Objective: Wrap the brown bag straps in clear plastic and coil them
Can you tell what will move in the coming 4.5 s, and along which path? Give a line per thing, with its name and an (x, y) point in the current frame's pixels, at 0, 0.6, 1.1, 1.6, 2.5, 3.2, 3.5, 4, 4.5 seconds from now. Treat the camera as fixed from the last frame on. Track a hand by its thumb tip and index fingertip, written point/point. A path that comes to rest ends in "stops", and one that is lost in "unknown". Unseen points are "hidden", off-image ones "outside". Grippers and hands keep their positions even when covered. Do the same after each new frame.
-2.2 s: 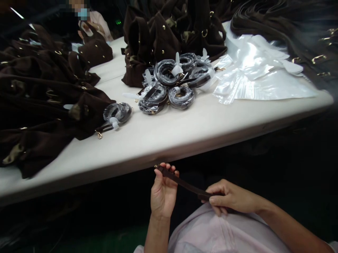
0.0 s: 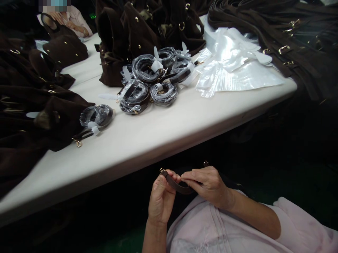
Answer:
brown bag strap with gold clasps: (180, 188) (175, 177) (173, 177) (174, 178) (173, 178) (171, 175) stops
left hand: (162, 174)/(170, 173) (169, 178)/(171, 174) (165, 179)/(168, 174) (156, 179)/(160, 172) (131, 178)/(139, 167) (142, 183)/(145, 174) (145, 180)/(148, 172) (134, 178)/(143, 168) (144, 176)/(149, 168)
right hand: (184, 179)/(179, 179) (180, 172)/(177, 169) (177, 176)/(181, 182) (182, 181)/(179, 181) (193, 183)/(185, 176) (189, 171)/(191, 177) (192, 172)/(194, 178) (184, 174)/(187, 180) (184, 175)/(182, 183)

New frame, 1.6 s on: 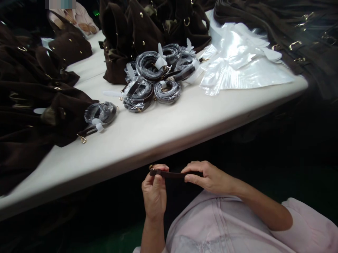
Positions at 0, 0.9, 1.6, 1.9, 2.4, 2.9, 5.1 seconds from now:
left hand: (159, 176)/(163, 170) (135, 175)/(143, 164) (146, 180)/(148, 171) (149, 177)/(152, 170) (138, 174)/(146, 165) (147, 173)/(153, 165) unknown
right hand: (185, 179)/(182, 179) (196, 181)/(188, 174) (192, 170)/(194, 175) (195, 170)/(197, 176) (188, 172)/(190, 179) (187, 174)/(185, 181) unknown

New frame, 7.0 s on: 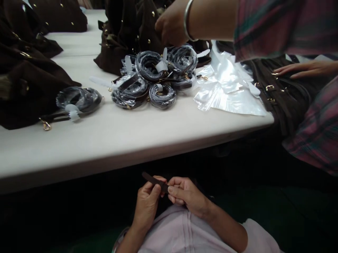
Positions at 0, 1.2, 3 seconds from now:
brown bag strap with gold clasps: (160, 185) (158, 193) hidden
left hand: (160, 184)/(163, 181) (169, 203)/(166, 192) unknown
right hand: (168, 189)/(169, 192) (169, 198)/(170, 198) (197, 163)/(190, 155)

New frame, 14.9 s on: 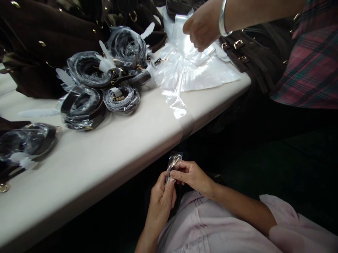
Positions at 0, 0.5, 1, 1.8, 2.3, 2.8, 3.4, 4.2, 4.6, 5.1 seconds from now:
brown bag strap with gold clasps: (171, 176) (180, 172) (175, 166) (176, 172) (178, 169) (177, 169) (176, 173) (177, 176) (177, 172) (194, 166)
long clear plastic sleeve: (175, 160) (188, 144) (177, 161) (179, 164) (181, 161) (179, 163) (176, 167) (177, 166) (178, 164) (197, 146)
left hand: (174, 176)/(176, 173) (171, 189)/(178, 186) (173, 172)/(173, 173) (175, 182)/(172, 176) (176, 178)/(175, 176) (176, 178)/(171, 170) (176, 176)/(174, 170) (179, 180)/(167, 163) (179, 178)/(166, 160) (189, 179)/(190, 177)
right hand: (170, 173)/(171, 174) (188, 149)/(186, 152) (175, 166)/(176, 171) (177, 170)/(179, 173) (180, 165)/(181, 170) (177, 169)/(180, 176) (181, 176)/(178, 172) (182, 172)/(178, 172) (181, 179)/(178, 182) (204, 148)/(203, 151)

